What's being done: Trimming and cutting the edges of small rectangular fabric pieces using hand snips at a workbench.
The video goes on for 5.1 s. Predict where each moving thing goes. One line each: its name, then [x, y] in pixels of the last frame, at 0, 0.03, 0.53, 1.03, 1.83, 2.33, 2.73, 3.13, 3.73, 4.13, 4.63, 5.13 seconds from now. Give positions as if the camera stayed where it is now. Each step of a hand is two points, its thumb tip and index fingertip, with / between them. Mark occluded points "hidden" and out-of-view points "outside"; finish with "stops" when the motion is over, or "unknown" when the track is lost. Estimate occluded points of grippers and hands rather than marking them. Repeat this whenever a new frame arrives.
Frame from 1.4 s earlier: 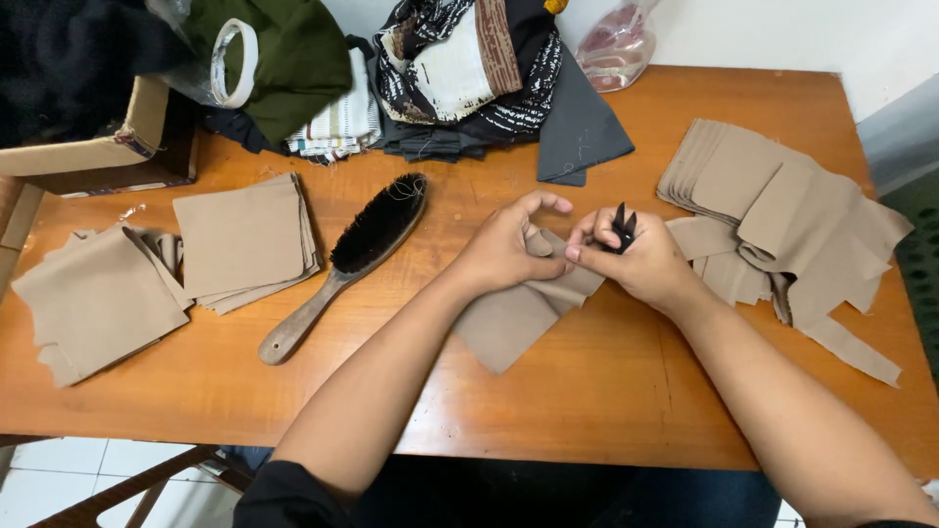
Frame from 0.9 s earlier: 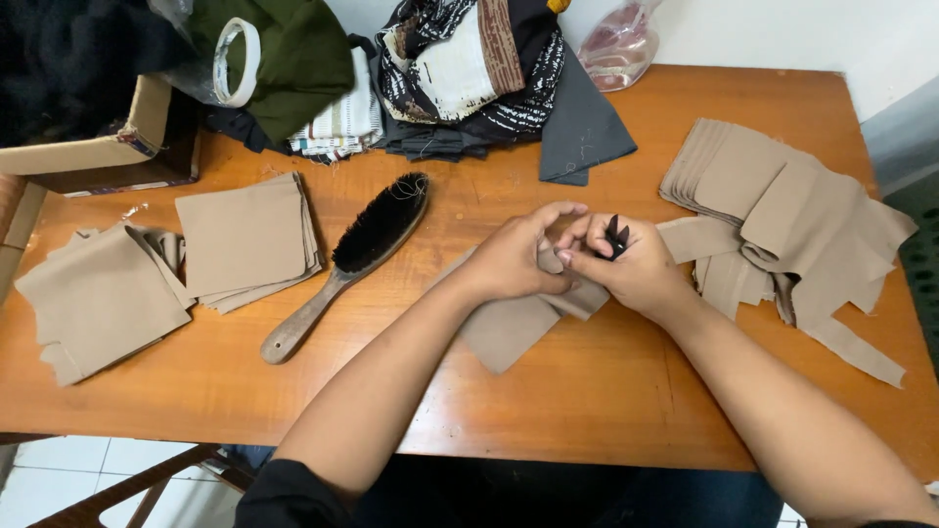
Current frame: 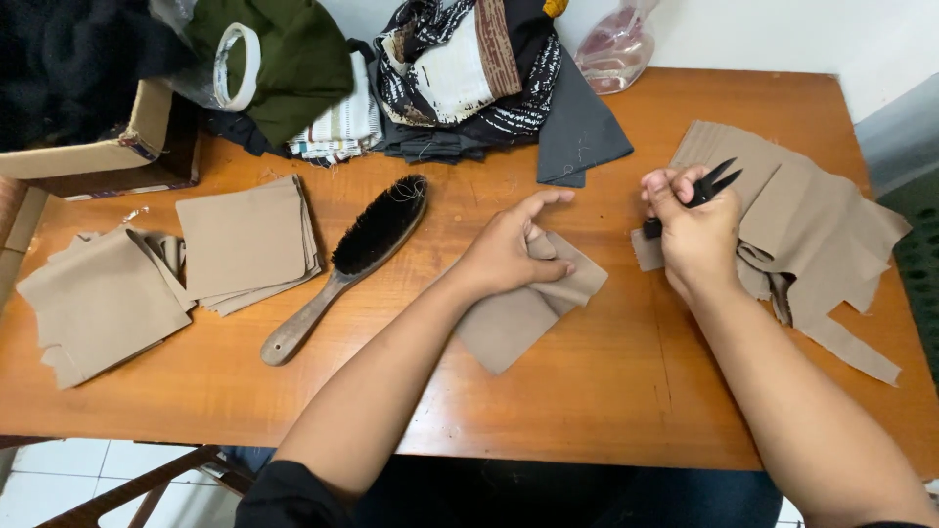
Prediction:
tan rectangular fabric piece: [531, 293] [531, 293] [531, 297] [537, 289] [537, 291] [536, 290] [537, 290] [536, 288] [534, 292] [531, 290] [531, 289] [531, 252]
black thread snips: [693, 197] [697, 198] [623, 243] [636, 228] [639, 226] [638, 225] [627, 233] [631, 230] [633, 229] [664, 206] [709, 190] [653, 222]
left hand: [561, 268]/[574, 199] [562, 266]/[573, 198] [564, 277]/[576, 203] [559, 240]/[567, 233] [561, 250]/[564, 248] [562, 248]/[567, 244] [564, 253]/[569, 245] [569, 255]/[570, 242] [569, 261]/[548, 232] [564, 257]/[543, 220] [564, 256]/[554, 211] [548, 214]/[531, 175]
right hand: [653, 172]/[681, 199] [661, 167]/[685, 196] [557, 259]/[616, 262] [587, 227]/[632, 243] [588, 224]/[635, 236] [587, 224]/[634, 232] [578, 242]/[624, 240] [583, 238]/[631, 234] [592, 228]/[631, 230] [636, 194]/[662, 200] [678, 173]/[705, 178] [601, 227]/[655, 239]

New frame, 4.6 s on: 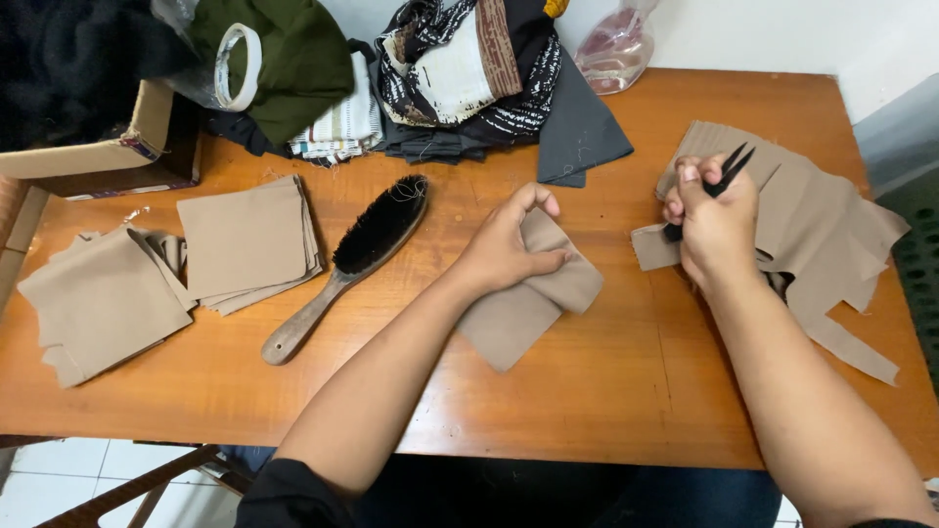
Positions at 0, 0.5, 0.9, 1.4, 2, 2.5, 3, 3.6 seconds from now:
tan rectangular fabric piece: [531, 289] [531, 252] [546, 217] [540, 152] [512, 176] [473, 351] [424, 418] [433, 392]
black thread snips: [709, 191] [653, 222] [672, 218] [662, 226] [621, 251] [616, 433] [588, 488] outside
left hand: [565, 256]/[554, 211] [549, 215]/[531, 175] [494, 182]/[512, 163] [353, 157]/[463, 145] [509, 176]/[523, 155] [445, 390]/[453, 361] [373, 453]/[391, 463] [473, 489]/[491, 436]
right hand: [677, 173]/[705, 178] [601, 227]/[655, 239] [632, 193]/[681, 217] [633, 194]/[671, 220] [580, 232]/[626, 246] [563, 415]/[614, 437] [535, 475]/[572, 508] outside

